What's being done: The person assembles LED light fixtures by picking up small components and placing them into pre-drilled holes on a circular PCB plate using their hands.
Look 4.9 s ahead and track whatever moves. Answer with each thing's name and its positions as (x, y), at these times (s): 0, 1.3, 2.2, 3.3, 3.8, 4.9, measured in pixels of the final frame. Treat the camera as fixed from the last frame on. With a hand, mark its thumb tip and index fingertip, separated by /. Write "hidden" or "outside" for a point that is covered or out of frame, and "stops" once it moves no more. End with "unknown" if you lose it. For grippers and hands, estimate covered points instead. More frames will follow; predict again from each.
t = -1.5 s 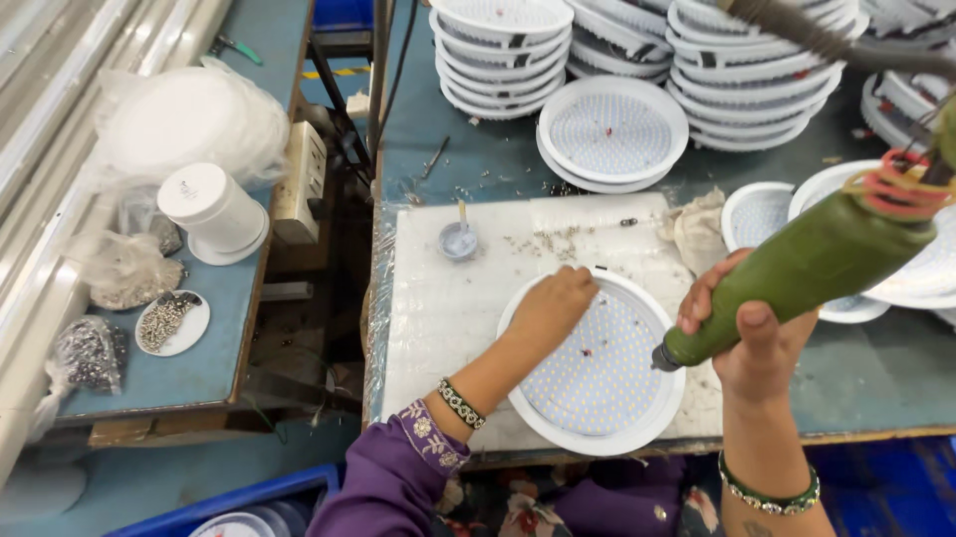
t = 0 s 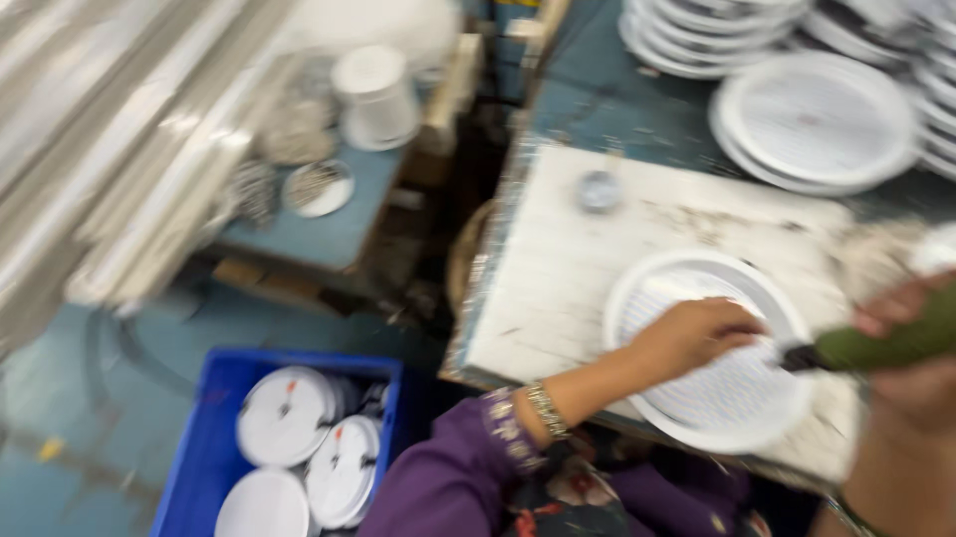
green electric screwdriver: (896, 337) outside (901, 175) (850, 166) (853, 166) (841, 173)
left hand: (749, 344)/(755, 333) (738, 362)/(740, 317) (679, 263)/(705, 222) (672, 267)/(662, 250) (669, 268)/(664, 253) (665, 274)/(664, 256)
right hand: outside outside/(925, 308) (827, 203)/(802, 181) (783, 184)/(767, 177) (775, 182)/(766, 176) (764, 189)/(752, 189)

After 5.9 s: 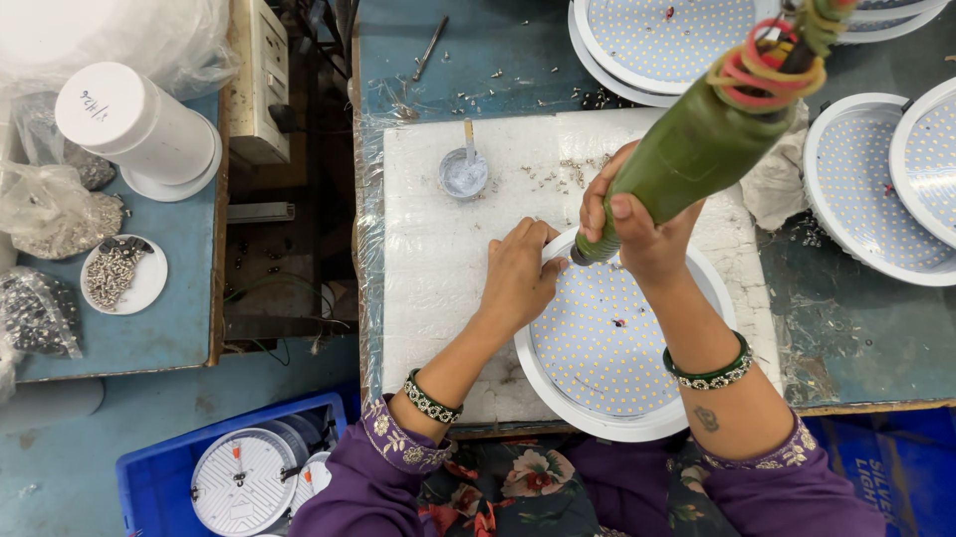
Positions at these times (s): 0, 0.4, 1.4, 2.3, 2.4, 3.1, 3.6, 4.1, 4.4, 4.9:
green electric screwdriver: (695, 149) (693, 151) outside outside outside outside outside outside outside (880, 313)
left hand: (562, 264)/(557, 248) (563, 265)/(559, 247) (564, 235)/(552, 218) (611, 147)/(594, 112) (593, 175)/(588, 136) (622, 272)/(621, 267) (668, 366)/(667, 331) (667, 373)/(664, 334) (660, 356)/(661, 319) (639, 348)/(654, 302)
right hand: (613, 194)/(608, 185) (607, 196)/(606, 187) (881, 299)/(851, 256) (943, 399)/(911, 332) outside/(934, 335) outside/(939, 330) outside/(872, 330) outside/(859, 335) (932, 426)/(848, 325) (793, 358)/(762, 296)

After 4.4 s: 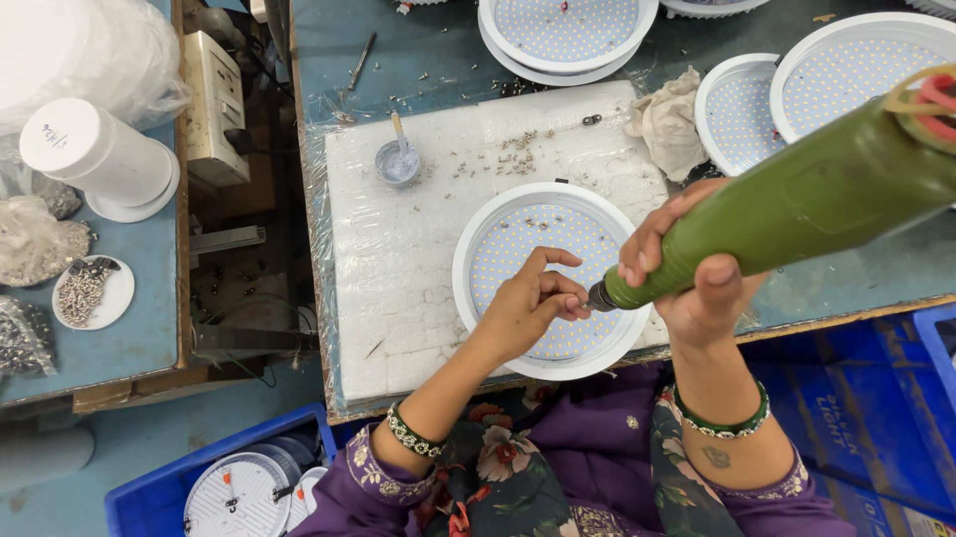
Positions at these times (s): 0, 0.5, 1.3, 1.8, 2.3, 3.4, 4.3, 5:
green electric screwdriver: (799, 201) (704, 201) (690, 211) (682, 213) (718, 205) (761, 180) (721, 196) (647, 143)
small metal screw: hidden hidden hidden hidden hidden hidden (555, 302) (533, 252)
left hand: (575, 296)/(574, 264) (560, 295)/(563, 247) (558, 291)/(562, 250) (485, 242)/(468, 210) (484, 237)/(475, 208) (514, 227)/(512, 220) (547, 300)/(538, 267) (532, 256)/(518, 214)
right hand: (723, 269)/(682, 216) (638, 248)/(626, 212) (624, 258)/(618, 217) (588, 240)/(609, 220) (606, 241)/(625, 210) (651, 229)/(669, 205) (627, 238)/(633, 208) (555, 172)/(571, 157)

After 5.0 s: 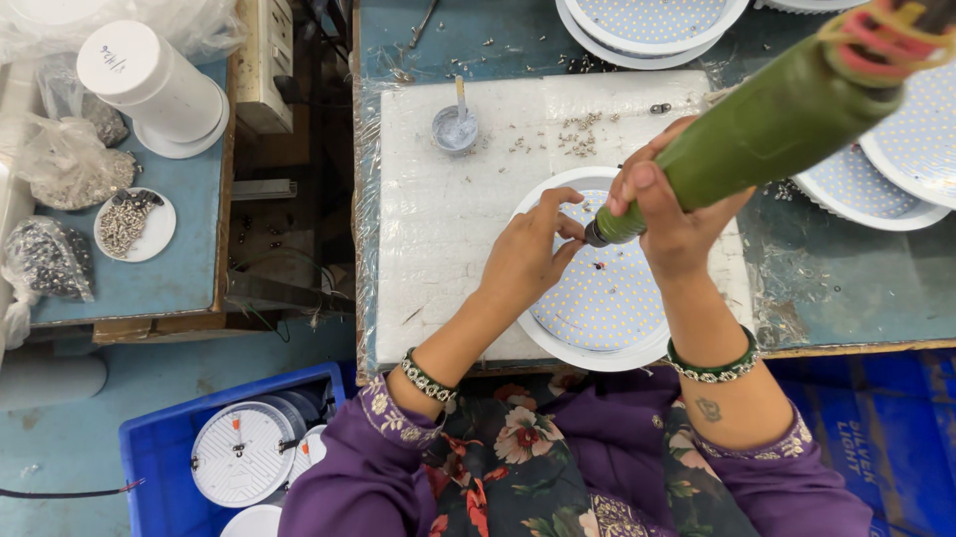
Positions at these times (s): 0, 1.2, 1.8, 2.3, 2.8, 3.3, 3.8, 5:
green electric screwdriver: (747, 137) (681, 182) (685, 197) (852, 173) (906, 191) (945, 227) outside (924, 276)
round white LED light fixture: (603, 268) (603, 268) (590, 266) (611, 270) (632, 252) stops
left hand: (580, 245)/(574, 201) (545, 258)/(536, 219) (510, 236)/(501, 219) (522, 246)/(512, 226) (524, 173)/(518, 156) (545, 154)/(538, 148) (656, 308)/(656, 275) (689, 299)/(712, 261)
right hand: (638, 158)/(655, 144) (587, 211)/(602, 202) (585, 226)/(604, 205) (764, 184)/(784, 167) (771, 226)/(791, 207) (790, 257)/(816, 236) (794, 261)/(814, 234) (793, 272)/(822, 247)

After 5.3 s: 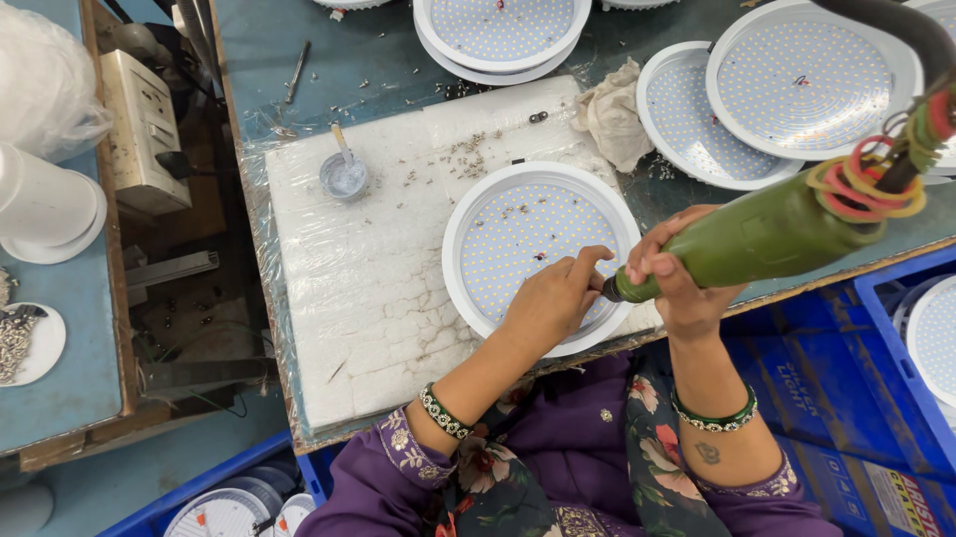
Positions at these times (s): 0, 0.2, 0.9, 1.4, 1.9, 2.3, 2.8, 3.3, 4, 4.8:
green electric screwdriver: (762, 236) (757, 239) (753, 232) (752, 232) (750, 182) (732, 183) (734, 181) (732, 199) (762, 173) (765, 178)
left hand: (595, 295)/(605, 256) (597, 293)/(607, 254) (571, 360)/(585, 310) (571, 359)/(585, 311) (570, 361)/(585, 310) (567, 358)/(584, 305) (566, 360)/(583, 305) (567, 363)/(582, 309) (574, 375)/(584, 320) (471, 179)/(478, 175)
right hand: (655, 255)/(677, 226) (659, 255)/(679, 226) (645, 252)/(668, 226) (644, 252)/(667, 226) (655, 237)/(665, 203) (641, 236)/(650, 202) (635, 219)/(656, 204) (626, 228)/(650, 213) (665, 226)/(681, 188) (669, 216)/(687, 194)

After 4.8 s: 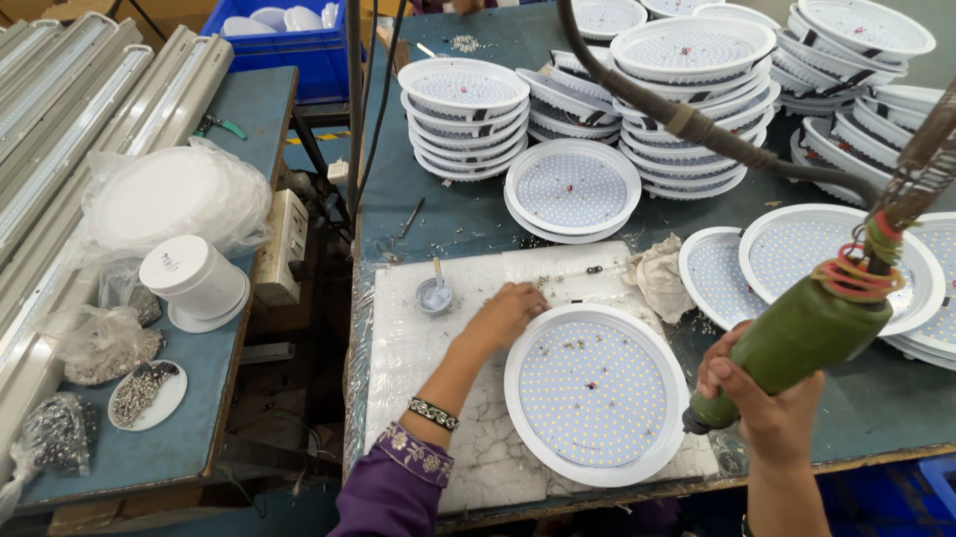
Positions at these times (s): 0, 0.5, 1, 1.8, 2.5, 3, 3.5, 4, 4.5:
green electric screwdriver: (792, 340) (759, 336) (771, 341) (758, 331) (737, 301) (656, 302) (697, 317) (732, 317) (729, 323)
small metal screw: hidden hidden hidden (584, 379) (589, 414) (592, 418) (594, 422) stops
left hand: (540, 309)/(546, 307) (521, 307)/(524, 301) (513, 313)/(515, 301) (577, 377)/(586, 368) (579, 413)/(588, 405) (550, 409)/(556, 400) (579, 431)/(570, 394) (590, 428)/(575, 383) (590, 428)/(579, 384)
right hand: (713, 359)/(728, 344) (690, 357)/(706, 334) (698, 363)/(711, 343) (679, 366)/(693, 338) (653, 350)/(662, 312) (597, 375)/(617, 366) (624, 366)/(635, 334) (642, 369)/(645, 330) (643, 378)/(646, 330)

